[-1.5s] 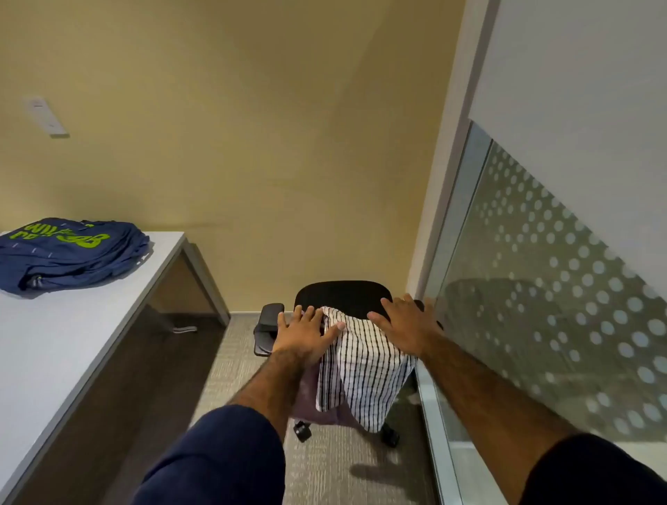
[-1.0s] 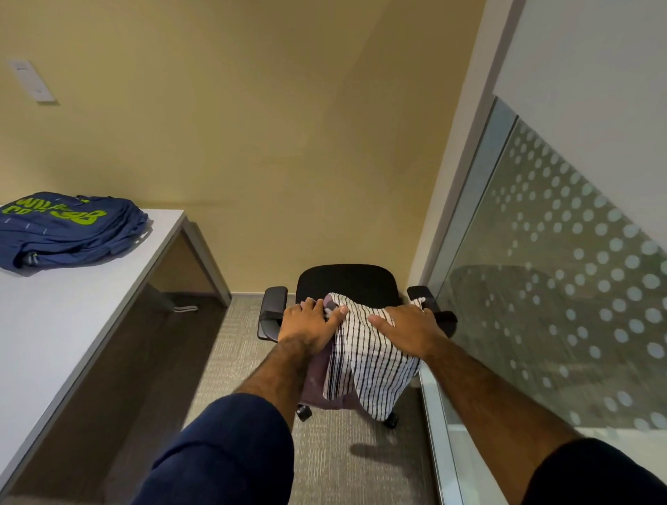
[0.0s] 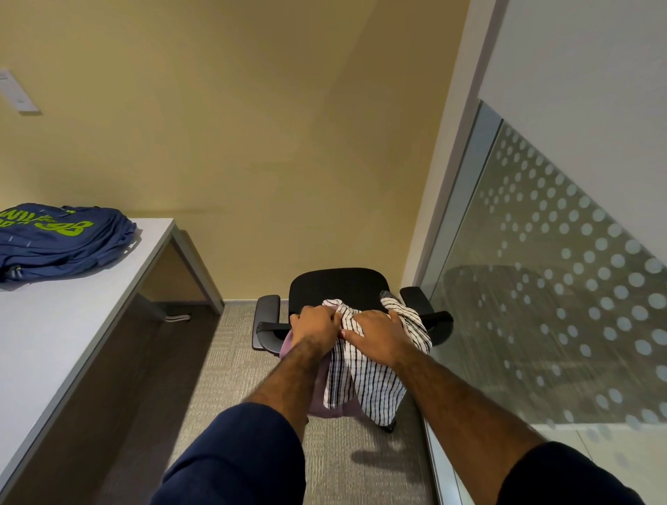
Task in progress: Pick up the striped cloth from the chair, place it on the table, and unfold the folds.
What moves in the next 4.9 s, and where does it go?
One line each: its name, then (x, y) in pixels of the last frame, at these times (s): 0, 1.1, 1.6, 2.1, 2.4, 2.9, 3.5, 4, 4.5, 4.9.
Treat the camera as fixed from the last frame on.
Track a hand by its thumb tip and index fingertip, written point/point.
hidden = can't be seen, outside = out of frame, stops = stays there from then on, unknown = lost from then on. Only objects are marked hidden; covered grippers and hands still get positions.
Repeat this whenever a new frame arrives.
black and white striped cloth: (371, 362) (367, 357) (350, 353) (181, 300) (15, 283) outside outside outside outside outside
pink and grey cloth: (321, 380) (318, 380) (298, 378) (136, 330) outside outside outside outside outside outside
left hand: (335, 310)/(337, 318) (310, 320)/(313, 323) (289, 281)/(296, 282) (117, 227)/(134, 225) outside outside outside outside outside outside
right hand: (342, 328)/(352, 315) (350, 312)/(351, 316) (317, 277)/(316, 278) (153, 223)/(155, 227) outside outside outside outside outside outside

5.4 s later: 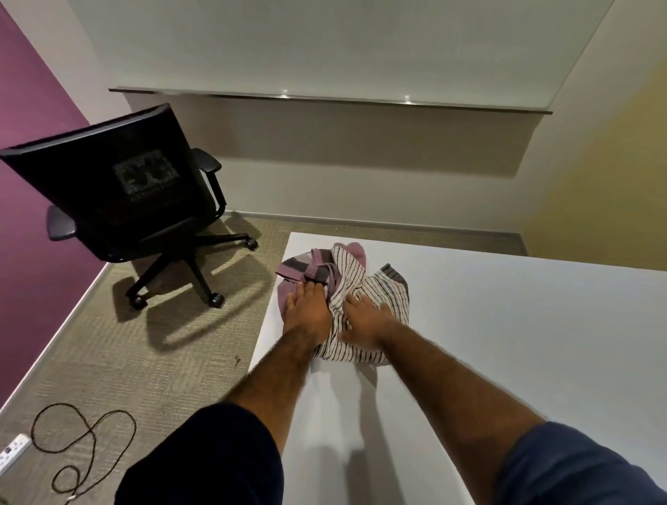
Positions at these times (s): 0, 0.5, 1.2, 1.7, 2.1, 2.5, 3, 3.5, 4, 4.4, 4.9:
black and white striped cloth: (359, 307) (369, 315) (356, 327) (361, 331) (396, 341) (415, 366) (431, 317) (540, 272) (598, 337) (531, 456) outside
pink and grey cloth: (311, 273) (329, 311) stops
left hand: (320, 307)/(318, 282) (355, 276)/(344, 247) (348, 286)/(362, 279) (383, 302)/(407, 297) (397, 336)/(393, 328) (477, 343)/(485, 341) (415, 280)/(418, 287) (443, 180)/(434, 191) (476, 386)/(524, 383) outside outside
right hand: (339, 336)/(343, 301) (332, 364)/(337, 316) (396, 346)/(398, 329) (401, 340)/(403, 289) (520, 359)/(526, 358) (479, 415)/(475, 380) outside outside outside outside outside

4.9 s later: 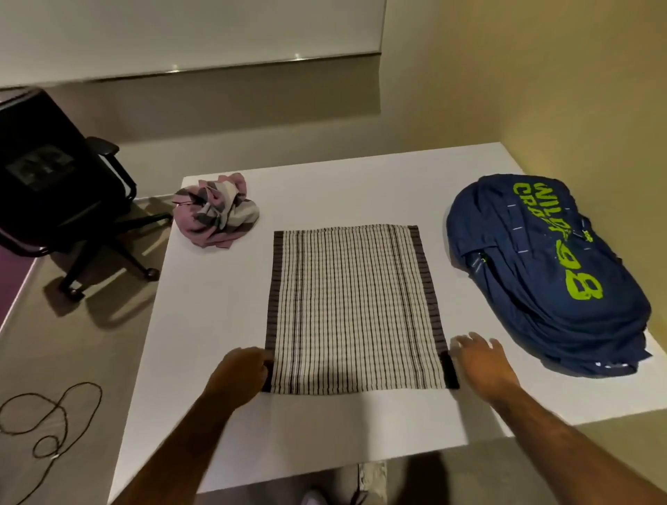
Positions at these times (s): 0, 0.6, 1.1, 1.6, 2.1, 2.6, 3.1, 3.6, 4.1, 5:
left hand: (262, 360)/(272, 358) (323, 354)/(313, 325) (325, 338)/(318, 312) (310, 325)/(296, 302) (319, 305)/(306, 283) (339, 286)/(331, 264) (344, 258)/(338, 239) (305, 240)/(297, 224) (292, 228)/(292, 227) (270, 268)/(280, 257)
right hand: (466, 364)/(451, 344) (336, 351)/(353, 326) (366, 330)/(381, 308) (412, 314)/(433, 301) (385, 301)/(402, 281) (359, 286)/(368, 264) (355, 259)/(367, 242) (399, 234)/(409, 218) (412, 227)/(407, 221) (449, 275)/(441, 279)

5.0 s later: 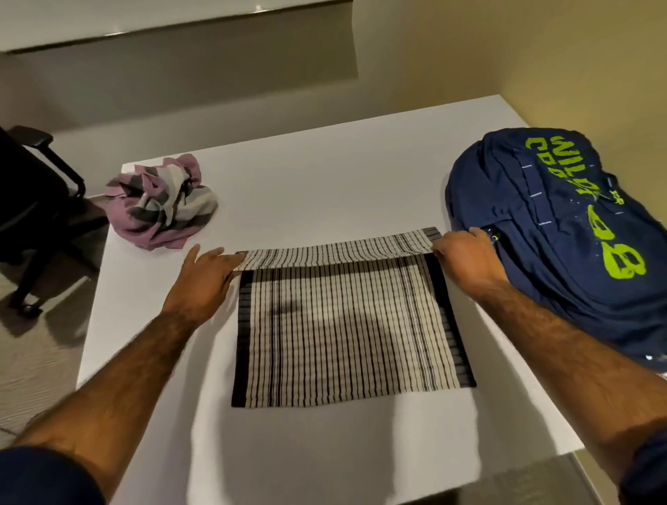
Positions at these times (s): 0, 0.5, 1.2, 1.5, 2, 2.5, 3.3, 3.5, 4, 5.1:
black and white striped cloth: (347, 312) (351, 329) (350, 339) (349, 339) (349, 339) (349, 339) (349, 339) (349, 339) (343, 333) (350, 358)
left hand: (228, 270)/(241, 254) (227, 341)/(242, 317) (253, 413)/(249, 387) (315, 367)/(314, 335) (320, 346)/(309, 313) (333, 327)/(325, 293) (292, 308)/(277, 279) (286, 308)/(272, 280) (235, 298)/(240, 286) (224, 376)/(230, 372)
right hand: (456, 258)/(447, 264) (494, 333)/(479, 330) (485, 396)/(476, 387) (354, 362)/(364, 332) (360, 341)/(375, 308) (370, 326)/(381, 291) (403, 289)/(421, 264) (412, 288)/(431, 263) (414, 281)/(400, 259) (493, 370)/(476, 346)

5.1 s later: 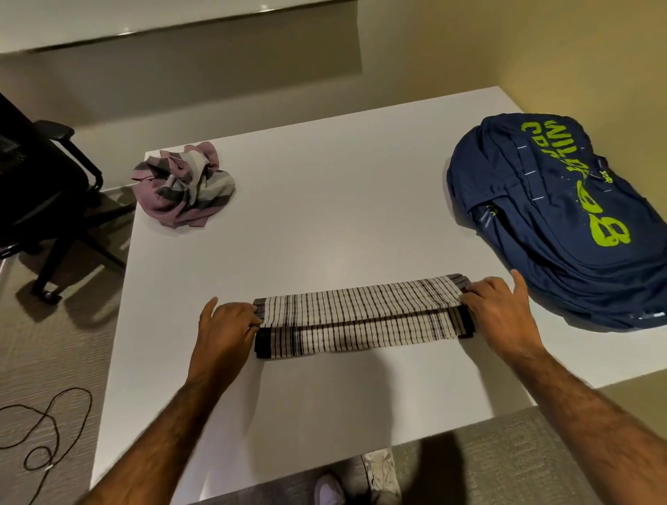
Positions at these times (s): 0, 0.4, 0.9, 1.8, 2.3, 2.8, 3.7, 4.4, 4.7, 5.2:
left hand: (249, 331)/(255, 327) (249, 354)/(254, 348) (266, 347)/(271, 337) (328, 328)/(323, 297) (304, 325)/(296, 294) (305, 325)/(296, 294) (340, 309)/(330, 281) (331, 313)/(311, 284) (335, 304)/(306, 277) (393, 312)/(371, 279)
right hand: (490, 325)/(475, 305) (493, 348)/(476, 327) (458, 334)/(453, 319) (355, 326)/(367, 295) (414, 306)/(429, 277) (438, 299)/(454, 272) (391, 300)/(403, 272) (432, 290)/(445, 263) (438, 287)/(449, 261) (444, 291)/(452, 288)

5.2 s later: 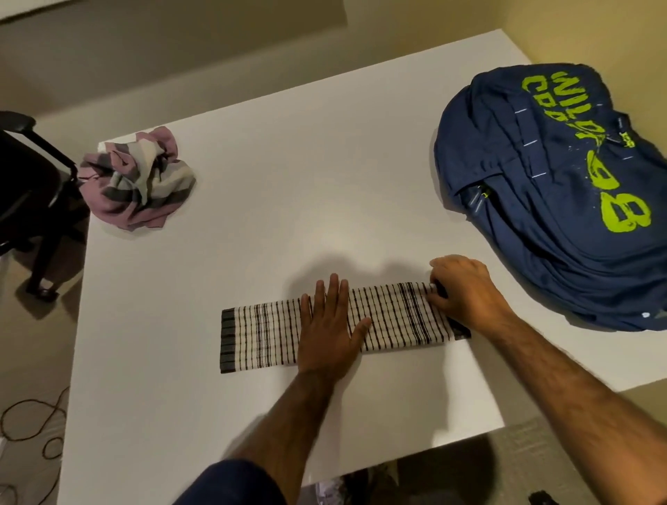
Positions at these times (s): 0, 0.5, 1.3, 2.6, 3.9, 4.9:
black and white striped cloth: (344, 326) (344, 324) (312, 325) (305, 322) (305, 322) (317, 306)
left hand: (366, 318)/(342, 281) (367, 317)/(343, 281) (225, 355)/(224, 323) (245, 334)/(246, 303) (284, 327)/(266, 294) (250, 336)/(240, 304)
right hand: (425, 291)/(435, 287) (441, 302)/(450, 306) (324, 286)/(330, 302) (252, 330)/(274, 297) (300, 321)/(317, 284) (337, 287)/(344, 285)

